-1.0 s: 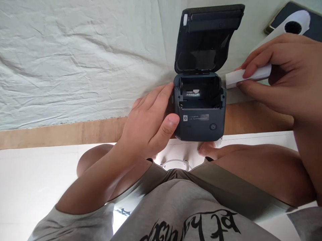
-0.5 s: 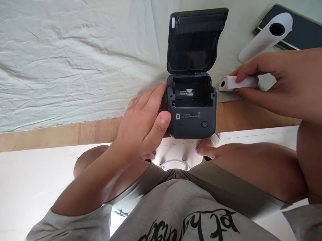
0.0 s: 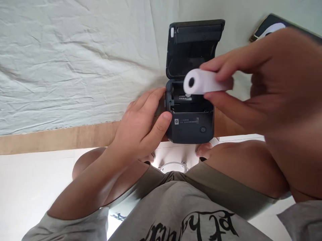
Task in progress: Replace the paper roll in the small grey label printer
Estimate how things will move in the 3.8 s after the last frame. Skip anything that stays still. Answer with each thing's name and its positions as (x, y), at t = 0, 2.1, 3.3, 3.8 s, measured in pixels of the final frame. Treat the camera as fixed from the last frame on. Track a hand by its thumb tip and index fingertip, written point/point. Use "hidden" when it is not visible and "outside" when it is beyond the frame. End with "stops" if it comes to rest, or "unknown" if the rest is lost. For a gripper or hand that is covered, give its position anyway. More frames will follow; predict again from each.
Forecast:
left hand: (175, 113)/(173, 88) (185, 124)/(177, 74) (182, 99)/(183, 87) (190, 156)/(171, 94)

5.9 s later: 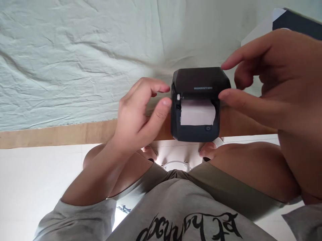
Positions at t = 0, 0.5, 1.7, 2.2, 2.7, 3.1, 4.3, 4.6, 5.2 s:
thick white paper roll with narrow core: (197, 110) (196, 101) (296, 38) (247, 70) (227, 73) (232, 70) stops
thin white paper roll with wide black core: (264, 30) (264, 30) (264, 30) (264, 30) (264, 30) (264, 30) (275, 48) (273, 49) (240, 64)
left hand: (188, 118)/(181, 79) (186, 126)/(178, 72) (165, 120)/(176, 69) (170, 115)/(180, 71) (172, 114)/(182, 73) (172, 115)/(179, 71) (174, 114)/(183, 74) (170, 115)/(181, 73) (171, 115)/(182, 72)
right hand: (211, 91)/(213, 73) (200, 87)/(218, 96) (266, 38)/(247, 33) (213, 83)/(234, 79) (213, 88)/(212, 60) (258, 52)/(290, 13) (237, 68)/(247, 45) (235, 68)/(247, 42) unknown

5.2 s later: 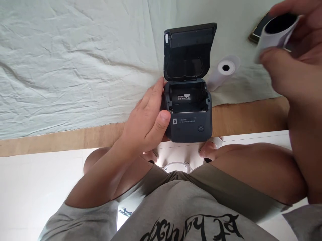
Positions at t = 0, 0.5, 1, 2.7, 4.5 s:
thin white paper roll with wide black core: (227, 68) (193, 85) (180, 89) hidden hidden
left hand: (164, 119)/(173, 77) (167, 119)/(174, 81) (170, 119)/(177, 81) (169, 91)/(173, 89) (179, 99)/(173, 86)

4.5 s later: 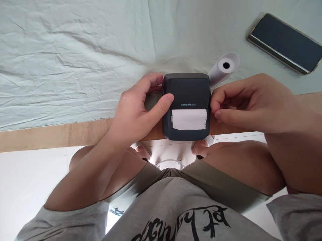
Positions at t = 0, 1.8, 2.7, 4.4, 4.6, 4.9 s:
left hand: (177, 94)/(170, 81) (174, 94)/(170, 82) (171, 97)/(171, 79) (191, 145)/(167, 94) (192, 146)/(167, 93) (192, 147)/(168, 97)

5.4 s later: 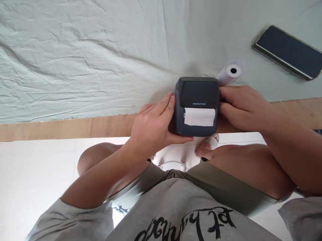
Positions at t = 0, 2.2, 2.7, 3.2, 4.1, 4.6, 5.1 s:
thick white paper roll with narrow core: (229, 74) (229, 74) (229, 74) (229, 74) (229, 90) (226, 85) (226, 82)
thin white paper roll with wide black core: hidden hidden (282, 57) (268, 60) stops
left hand: (189, 137)/(179, 97) (164, 95)/(182, 82) (189, 98)/(178, 76) (192, 98)/(186, 78) (190, 99)/(187, 80) stops

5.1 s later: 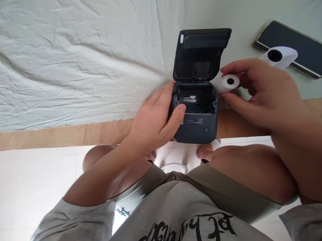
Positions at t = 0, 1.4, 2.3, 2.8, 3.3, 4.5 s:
thick white paper roll with narrow core: (226, 84) (222, 79) (194, 98) (195, 107) (195, 107) hidden
left hand: (187, 104)/(183, 84) (186, 103)/(189, 83) (182, 100)/(187, 84) (193, 113)/(186, 83) (188, 119)/(184, 80) (180, 107)/(183, 91)
right hand: (221, 94)/(213, 76) (212, 94)/(205, 81) (200, 95)/(203, 106) (215, 97)/(219, 94) unknown

